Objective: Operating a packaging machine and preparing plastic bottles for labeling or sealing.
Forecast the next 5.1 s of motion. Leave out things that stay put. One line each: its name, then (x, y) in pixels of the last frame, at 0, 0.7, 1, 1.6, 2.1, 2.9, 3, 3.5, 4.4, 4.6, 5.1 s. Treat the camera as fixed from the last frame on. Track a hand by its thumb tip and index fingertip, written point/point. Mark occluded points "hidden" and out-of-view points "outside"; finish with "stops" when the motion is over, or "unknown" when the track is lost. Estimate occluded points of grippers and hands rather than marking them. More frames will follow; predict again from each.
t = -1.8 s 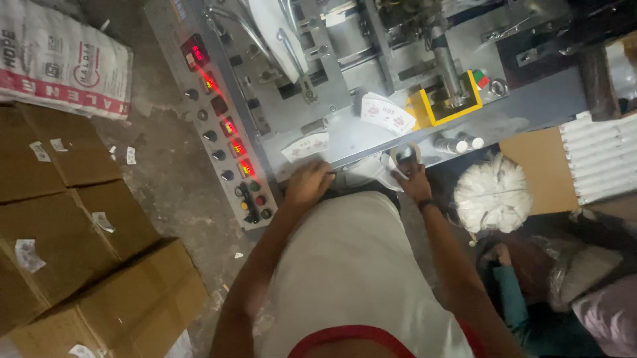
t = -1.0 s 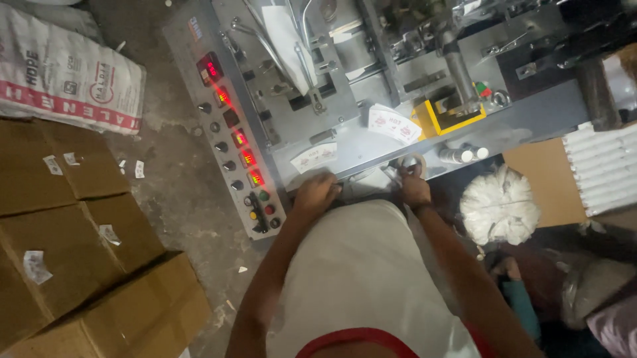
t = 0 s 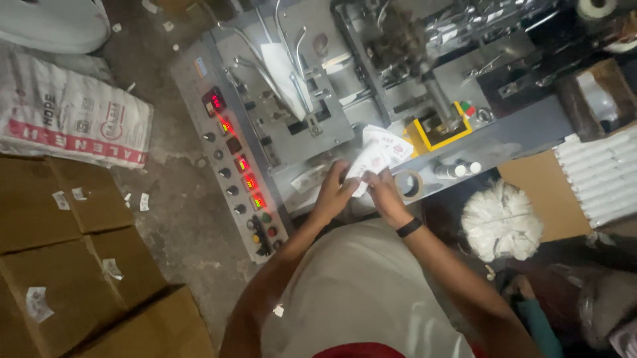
bunch of printed paper cup blanks: (372, 163) (391, 141) (389, 144) (389, 144) (389, 144) (389, 144) (389, 144) (389, 144) (389, 144) (389, 144) hidden
bunch of printed paper cup blanks: hidden (364, 198) (364, 198) (356, 203) (362, 198) (363, 197) (361, 196) (363, 191) (382, 194) (379, 193) (409, 142)
left hand: (356, 180)/(349, 164) (370, 136)/(364, 117) (326, 188)/(324, 181) (326, 223)/(323, 219) (348, 215)/(346, 212) (354, 216)/(356, 202) (351, 217)/(353, 204) (354, 213)/(351, 207) (356, 216)/(352, 199) (367, 213)/(365, 175) (388, 145)/(403, 125)
right hand: (368, 176)/(370, 160) (412, 162)/(418, 156) (387, 189)/(390, 186) (374, 196)/(379, 193) (379, 201)/(383, 199) (367, 194)/(382, 173) (367, 196)/(384, 171) (365, 192)/(386, 170) (385, 201)/(387, 184) (379, 198)/(375, 183) (416, 154)/(431, 142)

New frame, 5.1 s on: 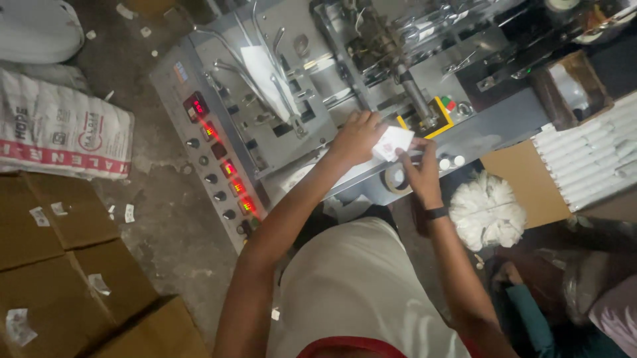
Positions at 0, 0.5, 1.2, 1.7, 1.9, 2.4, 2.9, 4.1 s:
bunch of printed paper cup blanks: (391, 142) (387, 133) (368, 127) stops
bunch of printed paper cup blanks: hidden hidden (340, 198) (332, 203) (330, 203) (328, 209) (328, 201) (346, 189)
left hand: (370, 147)/(383, 126) (372, 141)/(385, 118) (313, 188)/(305, 175) (318, 233)/(315, 224) (318, 227)/(316, 222) (326, 210)/(324, 208) (325, 213)/(325, 213) (347, 191)/(347, 188)
right hand: (399, 154)/(413, 140) (376, 156)/(398, 120) (359, 195)/(354, 183) (346, 196)/(331, 184) (350, 199)/(332, 185) (341, 215)/(338, 207) (338, 209)/(344, 196) (356, 214)/(356, 183)

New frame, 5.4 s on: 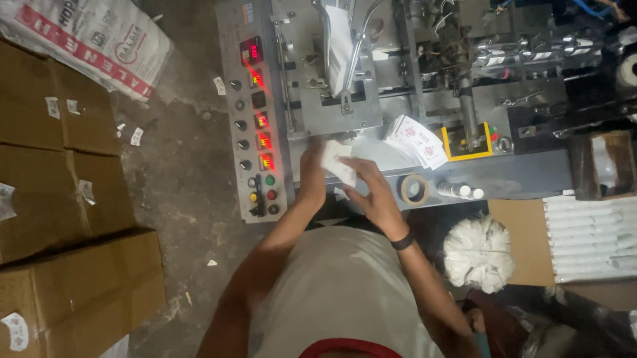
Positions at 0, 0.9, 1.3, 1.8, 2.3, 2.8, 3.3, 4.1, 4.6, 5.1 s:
bunch of printed paper cup blanks: (338, 162) (330, 107) (280, 137) (322, 161) (308, 156) (318, 150) (332, 147) (332, 147) hidden hidden
thin bunch of printed paper cup blanks: hidden hidden hidden hidden hidden hidden hidden (413, 133) (420, 121) (358, 149)
left hand: (323, 143)/(336, 143) (334, 76)/(337, 83) (255, 120)/(273, 121) (340, 175)/(329, 165) (293, 137)/(307, 143) (283, 139)/(296, 142) (324, 138)/(332, 146) (318, 162)/(325, 150) (356, 159)/(355, 137) (360, 144)/(352, 111)
right hand: (345, 191)/(344, 158) (339, 140)/(343, 134) (330, 167)/(329, 152) (307, 198)/(313, 156) (310, 183)/(317, 150) (336, 172)/(335, 140) (310, 195)/(313, 185) (413, 155)/(419, 139) (416, 147)/(430, 131) (356, 199)/(362, 154)

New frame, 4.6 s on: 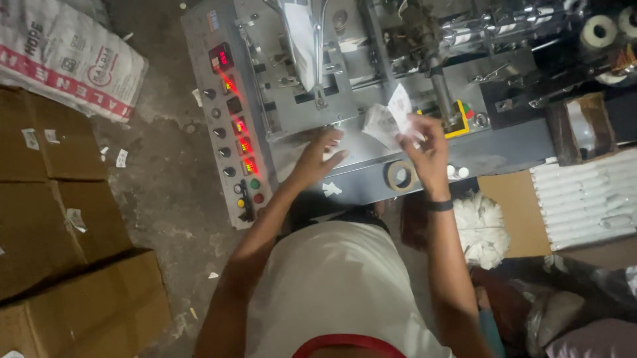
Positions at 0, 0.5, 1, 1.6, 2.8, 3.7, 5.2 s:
thin bunch of printed paper cup blanks: (401, 111) (342, 145) (335, 141) (311, 136) hidden hidden hidden
thin bunch of printed paper cup blanks: hidden hidden hidden hidden (355, 140) (347, 147) (331, 147)
left hand: (344, 156)/(339, 133) (343, 141)/(332, 109) (334, 149)/(332, 131) (316, 139)/(315, 132) (353, 145)/(355, 128) (350, 153)/(342, 120) (317, 161)/(320, 148)
right hand: (400, 137)/(412, 120) (346, 196)/(347, 150) (341, 179)/(342, 149) (329, 152)/(339, 148) (359, 169)/(359, 141) (349, 167)/(350, 140) (397, 138)/(397, 121)

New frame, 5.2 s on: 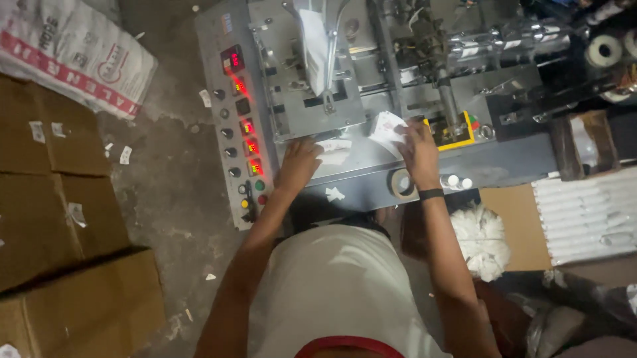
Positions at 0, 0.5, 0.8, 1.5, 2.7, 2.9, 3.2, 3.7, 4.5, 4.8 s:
thin bunch of printed paper cup blanks: (394, 129) (354, 141) (338, 134) (331, 144) hidden hidden hidden hidden hidden hidden
thin bunch of printed paper cup blanks: hidden hidden hidden (390, 126) (325, 132) (328, 142) (333, 144) hidden hidden hidden
thin bunch of printed paper cup blanks: hidden hidden hidden hidden hidden hidden (393, 124) (352, 130) (323, 139) (320, 136)
left hand: (319, 163)/(322, 150) (353, 147)/(357, 131) (338, 140)/(340, 123) (313, 156)/(318, 143) (326, 133)/(332, 129) (323, 144)/(317, 129) (318, 155)/(322, 143) (346, 149)/(346, 128) (320, 132)/(318, 108) (324, 137)/(318, 108)
right hand: (400, 146)/(401, 129) (357, 170)/(359, 139) (340, 162)/(341, 143) (390, 141)/(395, 122) (333, 146)/(348, 144) (333, 147)/(330, 134) (391, 141)/(399, 121) (365, 160)/(365, 132) (331, 178)/(328, 143) (332, 178)/(333, 143)

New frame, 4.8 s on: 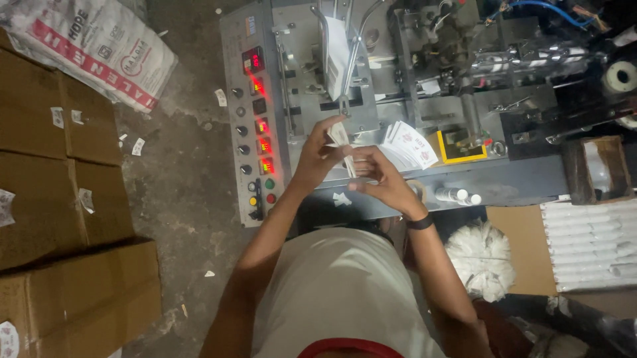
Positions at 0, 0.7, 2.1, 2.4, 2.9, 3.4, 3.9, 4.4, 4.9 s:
thin bunch of printed paper cup blanks: hidden hidden (388, 141) (353, 146) (348, 140) (351, 144) (340, 144) (294, 139) (331, 160)
left hand: (347, 147)/(342, 118) (345, 150)/(345, 125) (359, 166)/(355, 142) (352, 150)/(352, 133) (352, 150)/(353, 128) (353, 154)/(354, 130) (348, 150)/(342, 138) (307, 147)/(289, 129) (334, 171)/(336, 150)
right hand: (352, 188)/(354, 153) (346, 174)/(345, 146) (396, 159)/(405, 137) (352, 180)/(355, 145) (351, 169)/(357, 148) (348, 168)/(355, 137) (345, 167)/(348, 162) (350, 166)/(348, 143) (333, 180)/(332, 164)

